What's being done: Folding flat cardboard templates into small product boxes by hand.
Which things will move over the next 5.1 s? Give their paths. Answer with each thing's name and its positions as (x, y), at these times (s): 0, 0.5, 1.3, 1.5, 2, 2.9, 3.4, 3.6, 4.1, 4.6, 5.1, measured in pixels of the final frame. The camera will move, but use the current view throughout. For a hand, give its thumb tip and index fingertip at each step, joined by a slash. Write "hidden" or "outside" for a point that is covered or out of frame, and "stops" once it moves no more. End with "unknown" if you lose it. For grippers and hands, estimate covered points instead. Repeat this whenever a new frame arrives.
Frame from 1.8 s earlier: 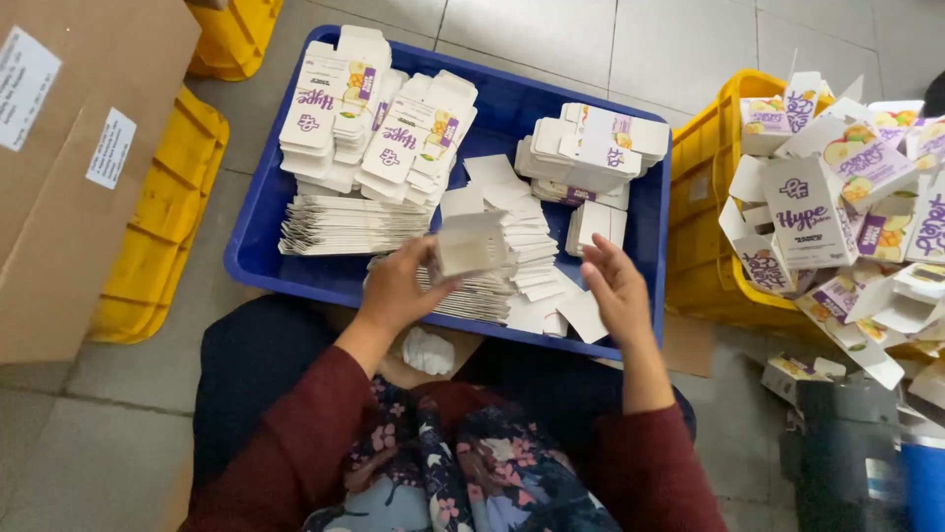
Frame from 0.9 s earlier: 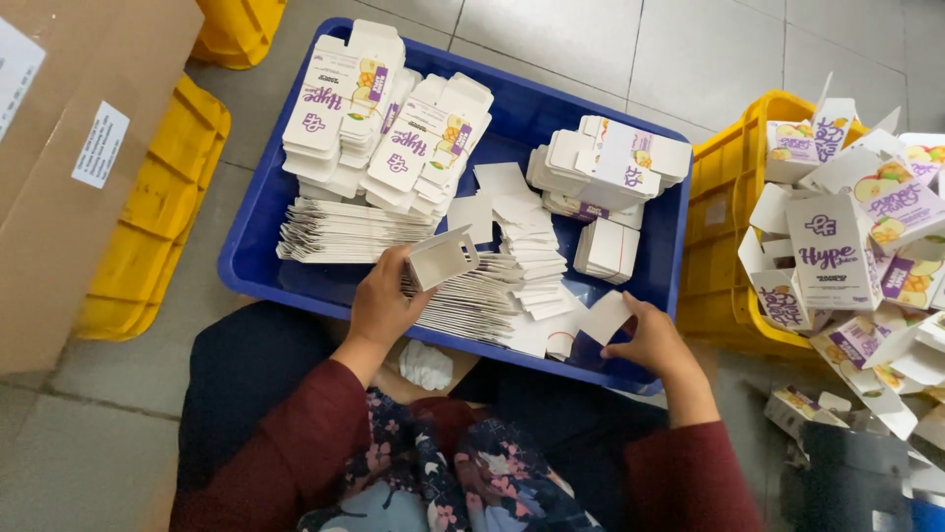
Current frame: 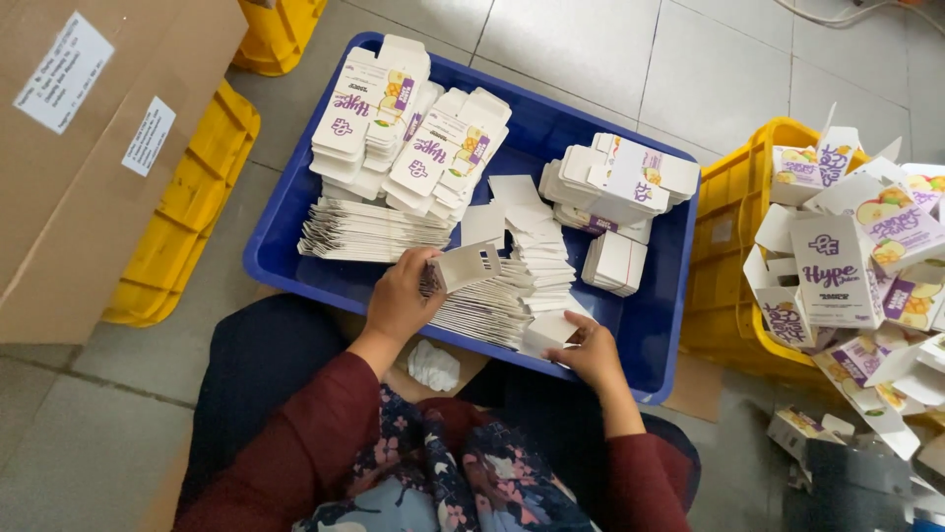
white and purple fruit-print product box: (464, 267) (464, 268) (470, 275) (471, 275) (473, 280) (517, 361) (516, 375) (508, 368) (519, 377) stops
small white cardboard insert: (552, 332) (553, 328) (580, 325) (580, 328) (568, 332) (591, 401) hidden hidden hidden hidden hidden
left hand: (443, 290)/(437, 252) (442, 294)/(437, 256) (446, 297)/(442, 258) (448, 296)/(443, 259) (451, 299)/(447, 261) (494, 388)/(512, 329) (483, 410)/(511, 344) (475, 375)/(488, 315) (496, 326)/(520, 313) (492, 332)/(508, 320) (493, 330)/(513, 326)
right hand: (552, 356)/(573, 310) (556, 350)/(567, 317) (599, 323)/(572, 308) (605, 307)/(554, 297) (583, 322)/(549, 309) (586, 441)/(561, 401) (546, 438)/(542, 412) (540, 440)/(537, 426) (557, 419)/(548, 402) (558, 400)/(555, 394) (570, 399)/(567, 393)

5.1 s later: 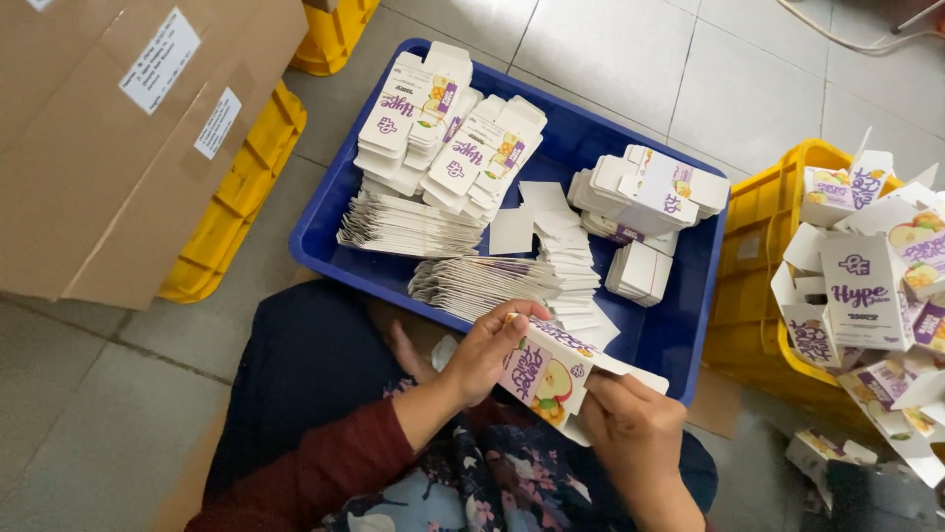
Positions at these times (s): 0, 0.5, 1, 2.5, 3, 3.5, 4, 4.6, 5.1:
white and purple fruit-print product box: hidden hidden hidden hidden hidden hidden hidden (507, 273) (576, 261)
left hand: (526, 319)/(544, 319) (514, 322)/(530, 327) (520, 329)/(533, 336) (505, 281)/(484, 236) (509, 286)/(482, 238) (508, 288)/(482, 240) (508, 289)/(481, 243) (509, 292)/(480, 243) (508, 314)/(475, 241)
right hand: (596, 393)/(593, 387) (560, 403)/(563, 396) (565, 423)/(553, 416) unknown

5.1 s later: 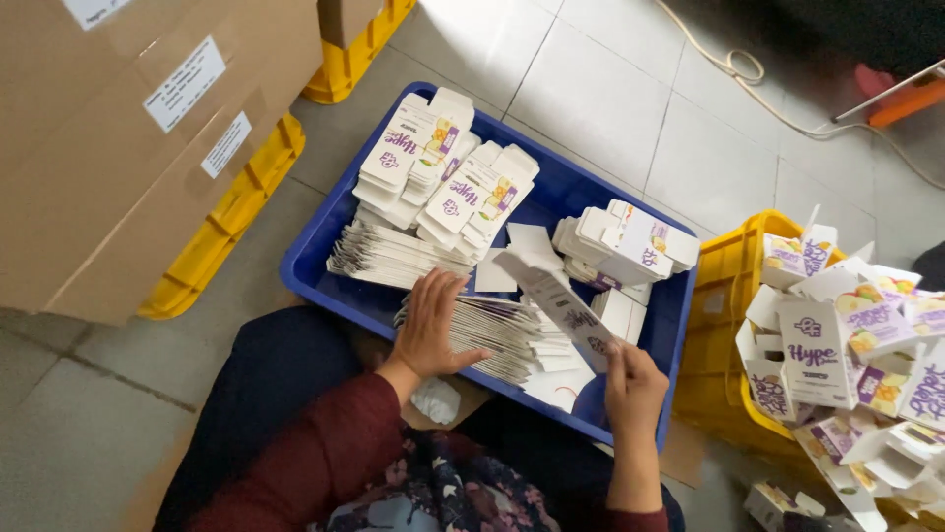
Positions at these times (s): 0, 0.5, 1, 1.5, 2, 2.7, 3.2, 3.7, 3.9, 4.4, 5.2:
white and purple fruit-print product box: (561, 307) (556, 335) (537, 350) (563, 422) (551, 434) (551, 442) (547, 439) (547, 443) (553, 445) (551, 447) (557, 404)
left hand: (494, 355)/(467, 282) (547, 394)/(507, 305) (541, 383)/(531, 348) (563, 452)/(572, 361) (561, 453)/(566, 400) (558, 464)/(574, 405) (551, 463)/(555, 374) (558, 461)/(582, 394) (561, 462)/(582, 395) (563, 464)/(572, 420) (507, 452)/(528, 355)
right hand: (611, 348)/(609, 347) (587, 396)/(566, 388) (545, 422)/(560, 445) (579, 437)/(609, 388) (576, 443)/(594, 407) (632, 427)/(617, 406) (601, 437)/(603, 419) (596, 445)/(592, 428) (575, 468)/(592, 434) (571, 454)/(576, 425) (555, 436)/(572, 400)

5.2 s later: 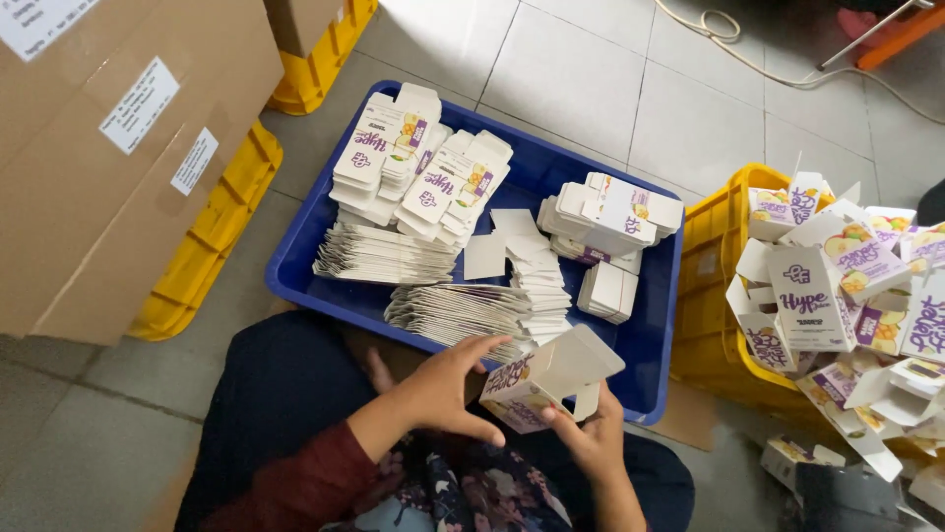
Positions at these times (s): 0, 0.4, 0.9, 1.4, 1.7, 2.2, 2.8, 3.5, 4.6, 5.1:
white and purple fruit-print product box: (543, 384) (461, 267) (431, 268) (424, 267) (426, 267) (427, 263) (430, 260) (460, 280) (481, 360) (504, 371)
small white cardboard insert: hidden hidden hidden hidden hidden (542, 335) (574, 306) (590, 331) (565, 390) (601, 412)
left hand: (494, 435)/(508, 338) (467, 310)/(434, 282) (462, 305)/(426, 279) (459, 304)/(431, 278) (460, 304)/(431, 275) (462, 299)/(428, 275) (462, 299)/(427, 279) (462, 306)/(432, 272) (475, 367)/(477, 326) (497, 388)/(505, 341)
right hand: (543, 416)/(558, 378) (592, 337)/(607, 314) (590, 363)/(597, 351) (547, 305)/(561, 270) (547, 316)/(546, 295) (544, 317)/(543, 301) (597, 309)/(591, 305) (567, 338)/(597, 312) (554, 413)/(575, 373) (593, 428)/(616, 401)

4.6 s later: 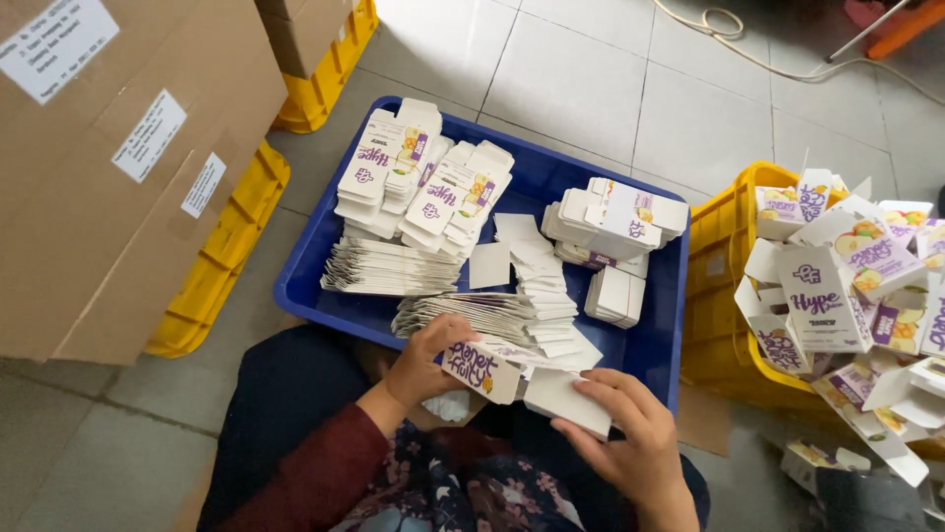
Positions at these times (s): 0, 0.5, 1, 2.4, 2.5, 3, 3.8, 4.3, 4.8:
white and purple fruit-print product box: (484, 371) (505, 382) (522, 391) (518, 420) (520, 424) (520, 418) (529, 411) (602, 400) (750, 459)
small white cardboard insert: (567, 400) (603, 422) (580, 426) hidden hidden hidden hidden hidden hidden
left hand: (479, 378)/(479, 338) (501, 399)/(507, 352) (506, 421)/(521, 362) (488, 455)/(521, 395) (487, 456)/(520, 398) (490, 446)/(520, 395) (494, 431)/(520, 382) (539, 432)/(537, 347) (465, 318)/(453, 282)
right hand: (557, 423)/(576, 383) (596, 439)/(618, 411) (575, 457)/(571, 407) (549, 478)/(546, 455) (548, 500)/(555, 464) (554, 459)/(552, 447) (567, 479)/(570, 400) (603, 436)/(621, 405) (725, 464)/(749, 473)

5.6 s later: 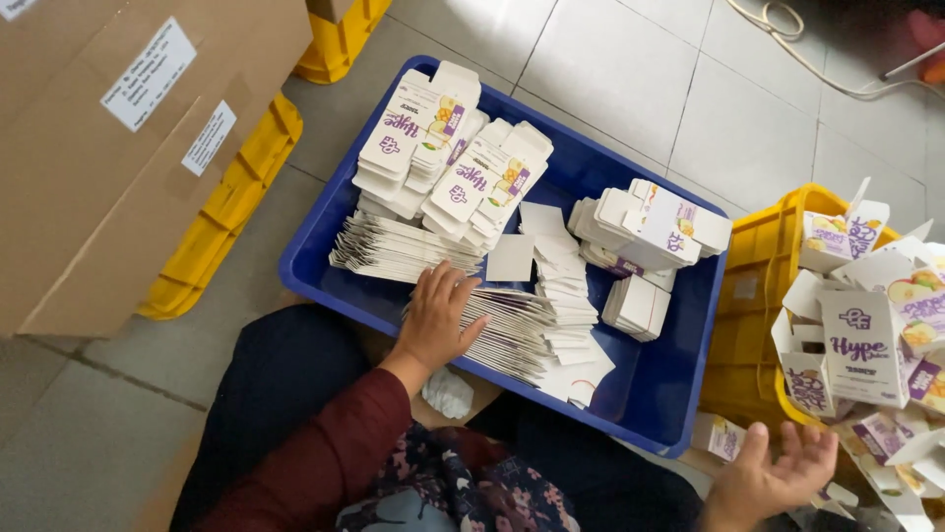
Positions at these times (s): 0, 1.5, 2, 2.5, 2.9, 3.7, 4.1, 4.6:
white and purple fruit-print product box: hidden (577, 329) (545, 342) (560, 368) (564, 389) (540, 450) (549, 468) (553, 482)
left hand: (486, 316)/(475, 279) (504, 355)/(499, 304) (545, 408)/(487, 295) (516, 410)/(525, 321) (550, 459)/(530, 345) (544, 481)/(546, 423) (544, 512)/(559, 449) (546, 521)/(553, 432)
right hand: (767, 434)/(828, 436) (619, 387)/(604, 373) (541, 407)/(541, 399) (578, 401)/(607, 344) (560, 420)/(609, 371) (552, 444)/(585, 418) (597, 447)/(600, 400) (599, 510)/(589, 474)

